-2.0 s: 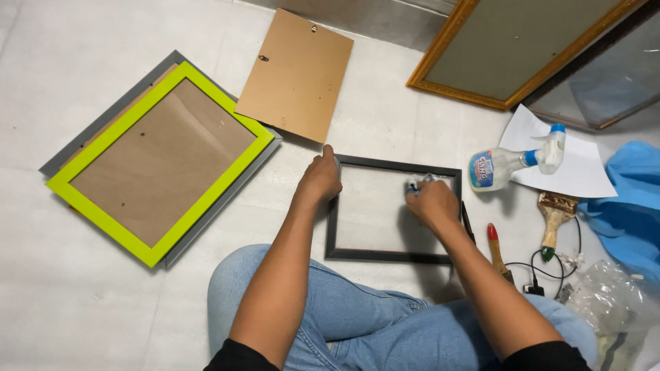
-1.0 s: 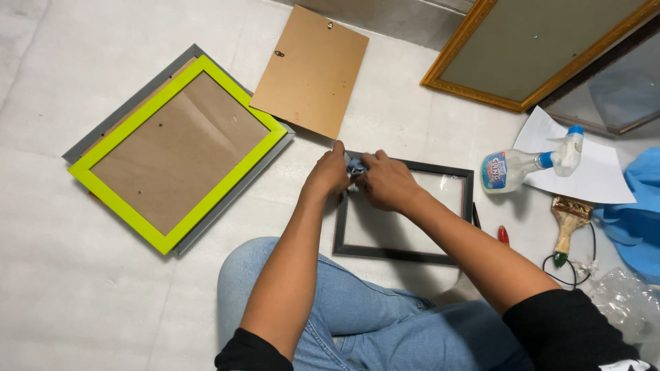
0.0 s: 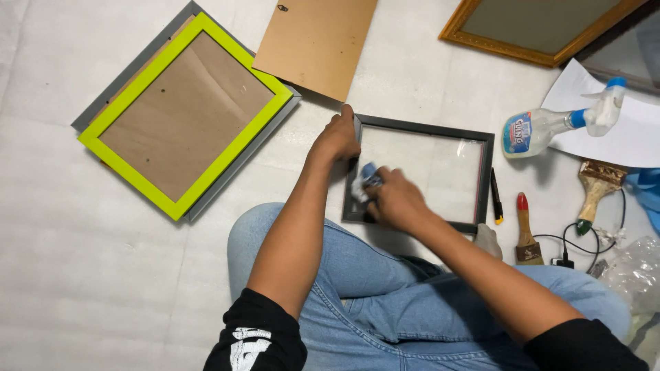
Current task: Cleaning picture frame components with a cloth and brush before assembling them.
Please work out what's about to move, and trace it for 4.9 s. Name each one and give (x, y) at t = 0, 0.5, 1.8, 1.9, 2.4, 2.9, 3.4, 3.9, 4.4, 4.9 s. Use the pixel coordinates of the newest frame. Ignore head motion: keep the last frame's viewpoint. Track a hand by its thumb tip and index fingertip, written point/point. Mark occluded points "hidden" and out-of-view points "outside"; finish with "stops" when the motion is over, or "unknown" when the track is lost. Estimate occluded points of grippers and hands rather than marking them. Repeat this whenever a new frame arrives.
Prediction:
blue and white cleaning cloth: (366, 182) (400, 184) (468, 151) (415, 155) (459, 144) (437, 143) (530, 173) (570, 191) (544, 192) (544, 192)
left hand: (348, 147)/(349, 123) (352, 150)/(346, 118) (357, 144)/(354, 110) (357, 145)/(356, 111) (359, 145)/(359, 111) (355, 143)/(356, 113) (363, 136)/(357, 111) (364, 133)/(347, 120) (367, 149)/(338, 154) (360, 159)/(337, 156)
right hand: (373, 206)/(370, 198) (407, 207)/(403, 200) (459, 170)/(464, 157) (410, 174)/(412, 162) (454, 164)/(460, 150) (436, 167)/(440, 147) (523, 188)/(533, 180) (527, 178)/(536, 178) (482, 180)/(495, 184) (481, 185)/(494, 188)

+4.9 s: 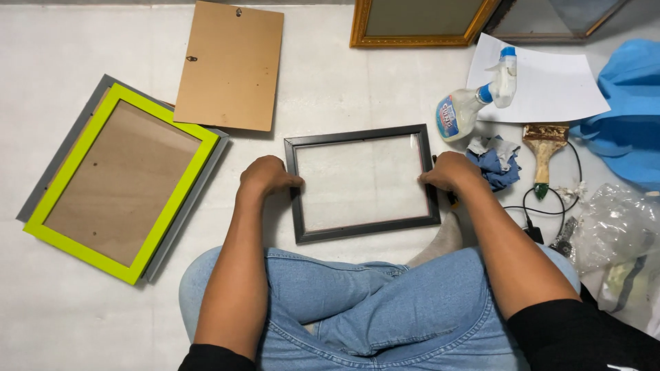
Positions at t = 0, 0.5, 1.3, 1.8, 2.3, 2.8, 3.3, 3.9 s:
black picture frame with glass: (362, 183) (364, 179) (357, 173) (361, 170) (370, 167) (387, 52) (389, 14) (393, 18)
left hand: (303, 183)/(283, 186) (285, 131)/(271, 147) (296, 134)/(296, 143) (291, 128)/(294, 134) (293, 125)/(296, 128) (259, 116)/(273, 135) (257, 124)/(274, 140) (246, 122)/(255, 125)
right hand: (424, 180)/(441, 179) (426, 176)/(444, 176) (417, 167)/(434, 170) (416, 148)/(446, 121) (375, 131)/(377, 122) (389, 19)/(393, 14) outside (381, 104)/(380, 79)

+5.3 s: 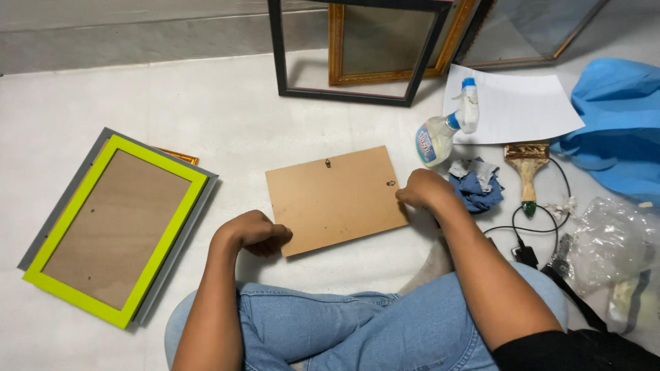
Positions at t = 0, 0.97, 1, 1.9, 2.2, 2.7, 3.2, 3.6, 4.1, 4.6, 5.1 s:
blue and white cleaning cloth: (476, 185) (361, 201) (360, 203) (284, 168) (302, 202) (283, 172) (358, 188) (363, 200) (363, 198) (359, 142) (367, 131)
brown backing board: (336, 200) (331, 196) (332, 196) (335, 199) (334, 198) (337, 197) (333, 196) (330, 192) (317, 194) (321, 183) (319, 189)
left hand: (284, 239)/(277, 248) (280, 224)/(240, 175) (281, 224)/(240, 177) (282, 224)/(242, 175) (280, 222)/(242, 175) (281, 223)/(242, 174) (280, 221)/(243, 172) (280, 216)/(243, 168) (353, 221)/(360, 188) (351, 151)/(355, 124) (368, 147)/(365, 122)
right hand: (399, 193)/(417, 192) (391, 184)/(385, 165) (382, 188)/(380, 165) (267, 198)/(257, 171) (291, 235)/(279, 212) (268, 199)/(258, 174) (349, 216)/(337, 188) (385, 191)/(393, 169) (367, 228)/(375, 199) (370, 228)/(365, 227) (363, 223)/(359, 222)

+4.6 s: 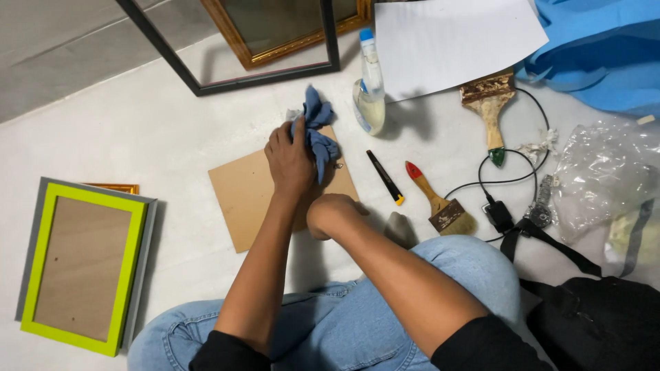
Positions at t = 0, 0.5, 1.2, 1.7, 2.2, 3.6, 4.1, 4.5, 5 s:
blue and white cleaning cloth: (316, 132) (324, 116) (320, 123) (298, 208) (341, 234) (289, 194) (302, 161) (306, 170) (336, 220)
brown backing board: (283, 188) (285, 193) (288, 186) (285, 190) (282, 201) (280, 200) (279, 205) (286, 209) (286, 207)
left hand: (308, 144)/(301, 115) (328, 134)/(314, 109) (318, 146)/(312, 120) (307, 239)/(298, 207) (337, 252)/(330, 224) (284, 210)/(279, 190) (307, 185)/(296, 158) (354, 218)/(318, 162) (350, 232)/(341, 211)
right hand: (334, 230)/(334, 227) (327, 225)/(328, 221) (323, 218)/(325, 213) (319, 190)/(323, 189) (299, 190)/(319, 179) (318, 208)/(318, 184) (326, 200)/(324, 192) (336, 179)/(336, 162) (338, 182)/(338, 175)

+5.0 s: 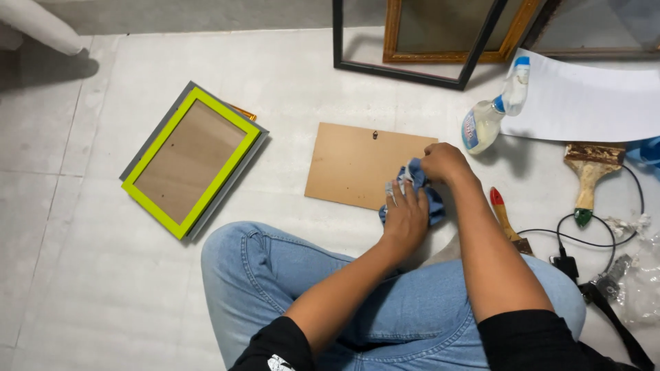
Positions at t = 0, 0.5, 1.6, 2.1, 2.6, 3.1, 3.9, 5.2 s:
blue and white cleaning cloth: (412, 194) (380, 212) (417, 163) (446, 165) (461, 178) (413, 134) (339, 151) (402, 152)
brown backing board: (371, 169) (366, 176) (374, 165) (373, 136) (380, 155) (392, 161) stops
left hand: (421, 207)/(419, 188) (389, 211)/(378, 196) (331, 139)/(316, 145) (308, 142)/(305, 137) (325, 172)/(323, 173) (332, 172)/(323, 167) (326, 171)/(323, 167) (327, 169)/(326, 166)
right hand: (428, 163)/(426, 160) (378, 155)/(394, 161) (416, 152)/(425, 153) (448, 145)/(441, 131) (468, 167)/(450, 162) (401, 162)/(414, 134) (346, 179)/(338, 158) (398, 179)/(399, 159)

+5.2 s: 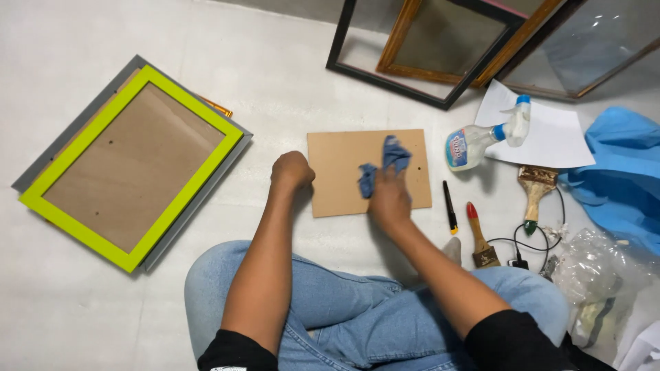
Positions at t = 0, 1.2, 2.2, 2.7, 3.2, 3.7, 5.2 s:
blue and white cleaning cloth: (385, 165) (333, 201) (333, 189) (358, 150) (351, 143) (330, 155) (368, 176)
brown backing board: (368, 172) (374, 173) (365, 160) (388, 144) (383, 146) (366, 155) (338, 158)
left hand: (304, 178)/(299, 173) (329, 207)/(323, 178) (339, 227)/(346, 210) (358, 182)/(364, 171) (353, 169)/(334, 142) (323, 167)/(296, 144) (364, 202)/(377, 183)
right hand: (380, 192)/(380, 172) (366, 184)/(370, 173) (367, 191)/(364, 186) (379, 170)/(392, 168) (404, 165)/(422, 156) (408, 169)/(416, 169) (382, 172)/(391, 164)

